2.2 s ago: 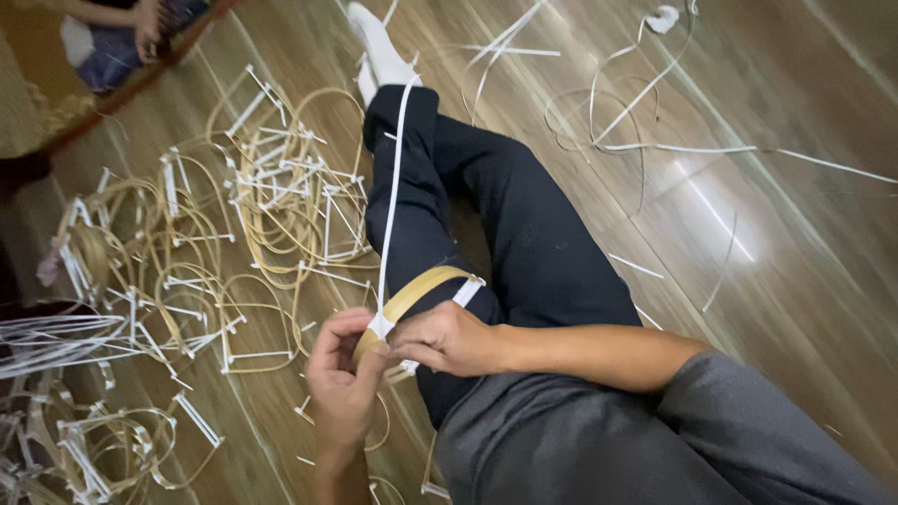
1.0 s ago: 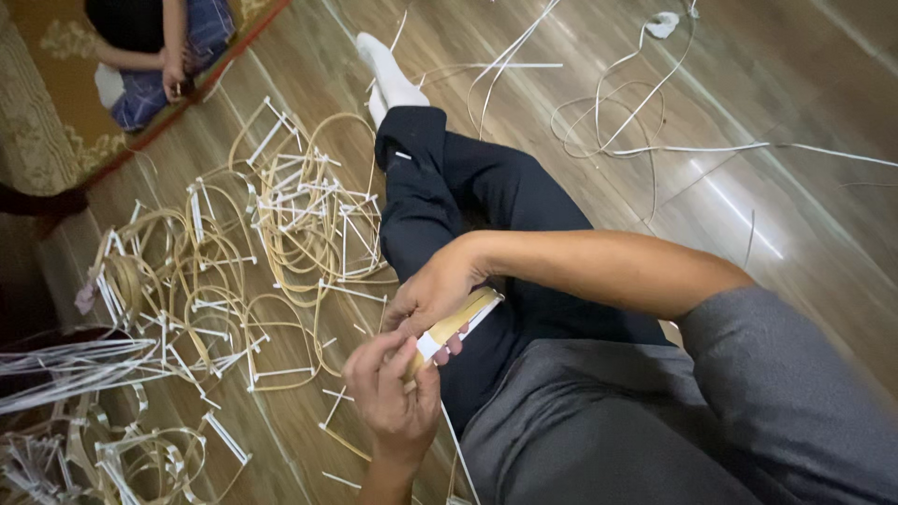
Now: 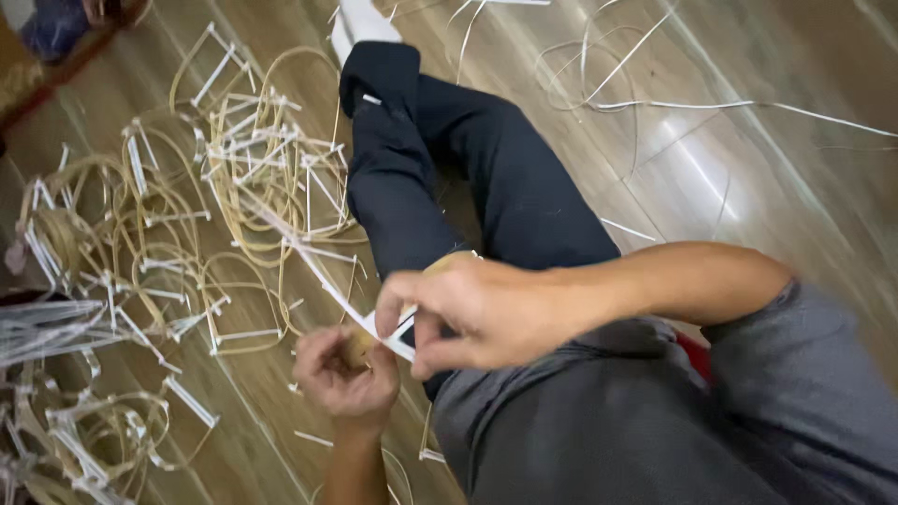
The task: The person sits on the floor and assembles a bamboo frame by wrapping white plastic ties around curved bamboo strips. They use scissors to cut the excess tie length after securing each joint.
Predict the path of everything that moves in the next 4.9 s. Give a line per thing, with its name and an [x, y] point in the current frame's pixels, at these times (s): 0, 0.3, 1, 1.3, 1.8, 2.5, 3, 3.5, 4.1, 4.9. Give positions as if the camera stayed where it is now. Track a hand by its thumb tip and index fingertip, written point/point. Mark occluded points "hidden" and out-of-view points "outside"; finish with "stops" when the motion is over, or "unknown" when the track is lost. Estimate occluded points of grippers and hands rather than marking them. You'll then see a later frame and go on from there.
curved bamboo frame with white crossbars: [393, 320] [390, 319] [405, 291] [407, 296] [375, 277] [412, 281] [399, 279] [411, 280] stops
long white plastic tie: [330, 283] [381, 311] [563, 354] [596, 340] [568, 307] [414, 300] [464, 333] [445, 307] [459, 338] [477, 347]
left hand: [379, 338]/[329, 334] [381, 337]/[350, 329] [383, 311]/[372, 297] [405, 309]/[389, 296] [353, 299]/[340, 292] [394, 304]/[372, 295] [379, 305]/[360, 292] [394, 303]/[375, 291] stops
right hand: [416, 373]/[385, 329] [424, 367]/[401, 330] [502, 148]/[488, 135] [420, 309]/[402, 260] [494, 304]/[453, 256] [468, 317]/[441, 307] [565, 274]/[549, 261] [480, 304]/[460, 282] [434, 309]/[415, 291] [420, 316]/[411, 292]

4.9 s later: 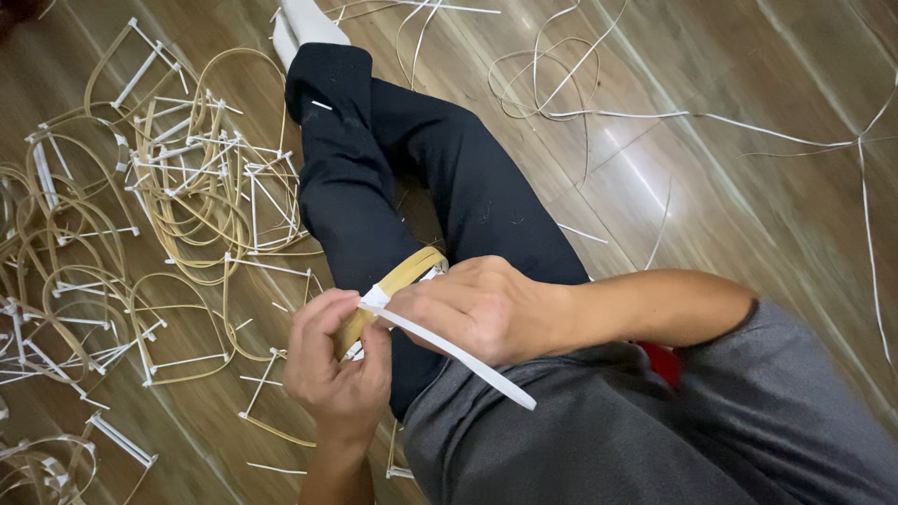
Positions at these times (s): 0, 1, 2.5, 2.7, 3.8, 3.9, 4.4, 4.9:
curved bamboo frame with white crossbars: [389, 288] [387, 287] [407, 313] [397, 301] [396, 298] [392, 304] [392, 313] [393, 317]
long white plastic tie: [463, 358] [479, 351] [375, 275] [358, 150] [333, 232] [329, 221] [331, 228] [274, 219]
left hand: [373, 313]/[351, 298] [374, 315]/[352, 299] [384, 329]/[368, 317] [374, 326]/[356, 311] [383, 322]/[368, 309] [379, 320]/[366, 306] [376, 318]/[369, 310] [373, 325]/[367, 315]
right hand: [401, 329]/[391, 305] [394, 325]/[387, 308] [373, 170]/[350, 152] [376, 51]/[375, 25] [429, 330]/[388, 316] [426, 326]/[391, 311] [425, 309]/[382, 282] [364, 294]/[329, 235]

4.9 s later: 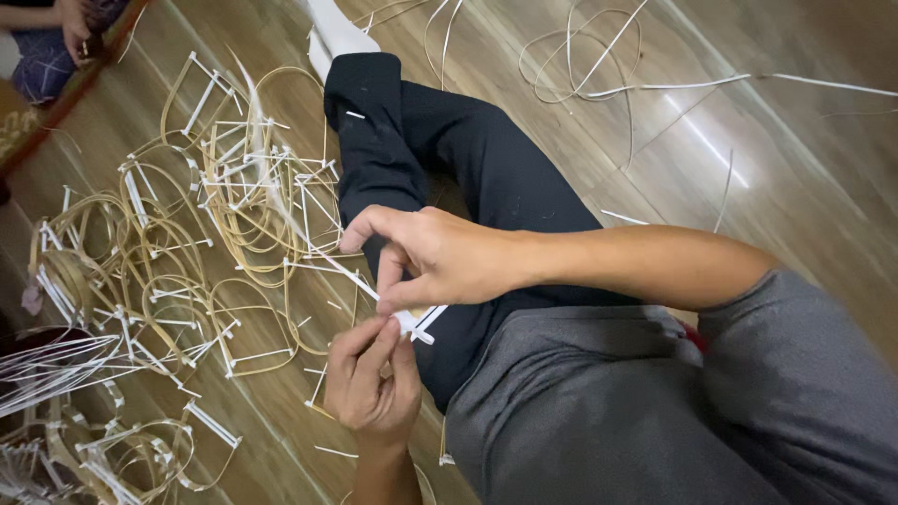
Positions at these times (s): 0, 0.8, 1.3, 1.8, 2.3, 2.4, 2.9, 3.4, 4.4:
curved bamboo frame with white crossbars: [417, 320] [389, 311] [399, 290] [419, 294] [412, 301] [414, 313] [419, 328] [401, 316] [394, 324]
long white plastic tie: [302, 236] [412, 178] [354, 365] [446, 417] [458, 376] [462, 375] [405, 343] [376, 340] [372, 436]
left hand: [399, 328]/[390, 319] [368, 333]/[357, 320] [371, 322]/[365, 306] [412, 320]/[390, 298] [403, 320]/[382, 305] [411, 322]/[387, 306] [412, 325]/[386, 314] [392, 323]/[363, 312] [390, 345]/[380, 346]
right hand: [384, 301]/[350, 247] [414, 329]/[382, 275] [428, 334]/[411, 330] [436, 324]/[422, 319] [466, 348]/[449, 333] [425, 301]/[414, 274] [371, 298]/[350, 273] [364, 306]/[352, 274] [400, 345]/[363, 292]

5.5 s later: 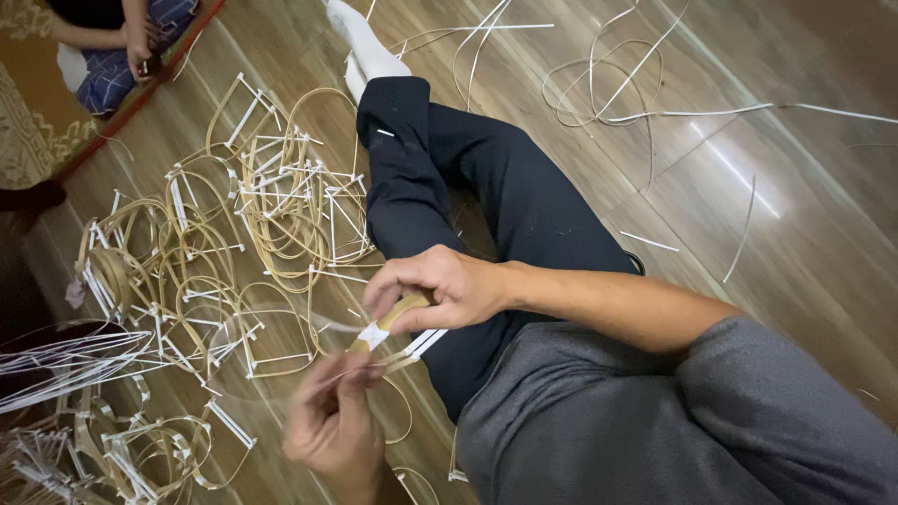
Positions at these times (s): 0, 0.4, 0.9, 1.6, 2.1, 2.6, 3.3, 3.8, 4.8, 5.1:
curved bamboo frame with white crossbars: [396, 317] [394, 326] [394, 327] [390, 339] [389, 337] [404, 329] [412, 330] [412, 330] [395, 333] [392, 338]
long white plastic tie: [260, 320] [247, 414] [301, 442] [306, 446] [309, 450] [314, 432] [325, 437] [326, 433] [333, 438] [353, 451]
left hand: [348, 366]/[323, 356] [343, 374]/[325, 373] [366, 387]/[362, 388] [372, 379]/[365, 392] [372, 416]/[366, 404] [360, 410]/[359, 388] [372, 417]/[368, 398] [375, 416]/[370, 395] [335, 392]/[330, 369] [349, 373]/[348, 368]
right hand: [398, 334]/[368, 303] [390, 349]/[356, 314] [380, 360]/[350, 323] [384, 365]/[351, 334] [386, 363]/[351, 337] [383, 369]/[352, 353] [386, 378]/[357, 366] [382, 375]/[364, 366] [372, 374]/[347, 366] [382, 382]/[359, 372]

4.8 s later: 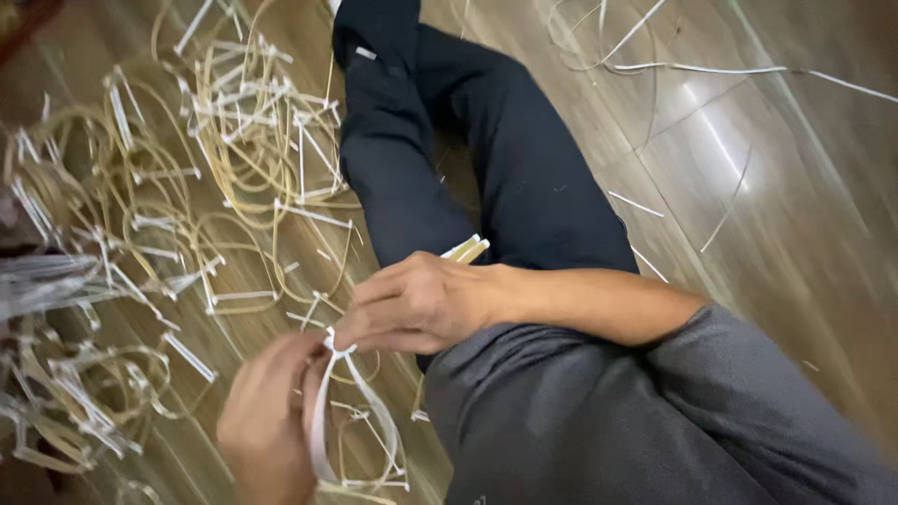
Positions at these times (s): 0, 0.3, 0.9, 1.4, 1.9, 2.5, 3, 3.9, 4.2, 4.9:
curved bamboo frame with white crossbars: [393, 311] [389, 316] [382, 303] [390, 300] [407, 332] [423, 285] [418, 289] [326, 332] [358, 346] [407, 356]
long white plastic tie: [323, 421] [341, 432] [263, 245] [313, 421] [370, 436] [416, 433] [425, 383] [406, 320] [504, 410] [530, 408]
left hand: [322, 366]/[317, 341] [339, 349]/[339, 344] [297, 302]/[308, 300] [361, 331]/[360, 332] [387, 365]/[381, 362] [420, 361]/[409, 355] [396, 332]/[383, 301] [383, 317]/[397, 292] [435, 322]/[451, 292] [469, 338]/[480, 316]
right hand: [366, 354]/[340, 346] [375, 362]/[352, 352] [409, 319]/[392, 322] [420, 315]/[393, 323] [398, 331]/[371, 304] [402, 345]/[403, 334] [411, 345]/[411, 349] [441, 311]/[415, 278] [441, 336]/[412, 320] [473, 350]/[439, 338]

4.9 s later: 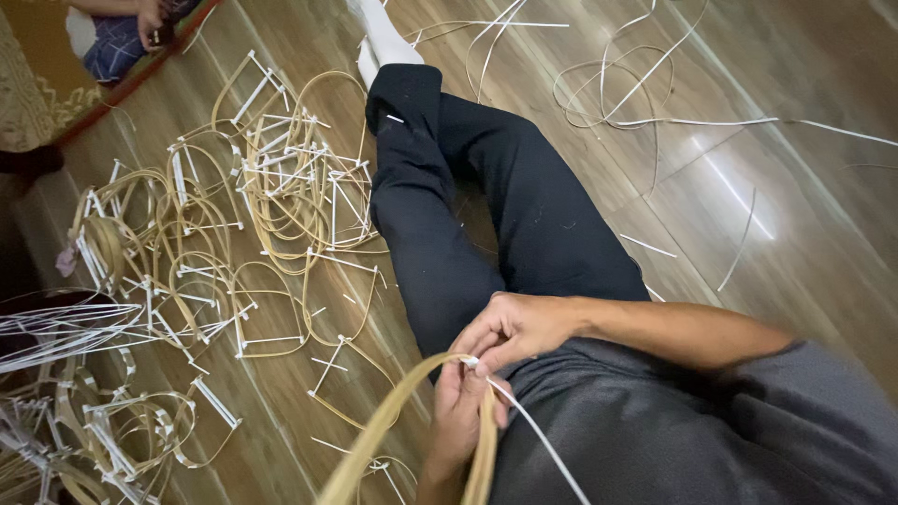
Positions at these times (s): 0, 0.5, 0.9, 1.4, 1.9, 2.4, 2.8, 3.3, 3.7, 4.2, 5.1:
long white plastic tie: [540, 435] [557, 464] [501, 408] [495, 387] [502, 388] [514, 370] [514, 372] [511, 369] [512, 363] stops
left hand: [479, 365]/[489, 345] [505, 389]/[509, 373] [507, 488]/[500, 474] [484, 407]/[480, 400] [495, 417]/[489, 405] [519, 398]/[513, 385] [522, 418]/[519, 407] [518, 387]/[513, 378] [518, 375]/[515, 367] [526, 376]/[521, 373] [520, 375]/[513, 375]
right hand: [482, 374]/[450, 363] [513, 365]/[481, 356] [524, 370]/[493, 360] [526, 367]/[495, 359] stops

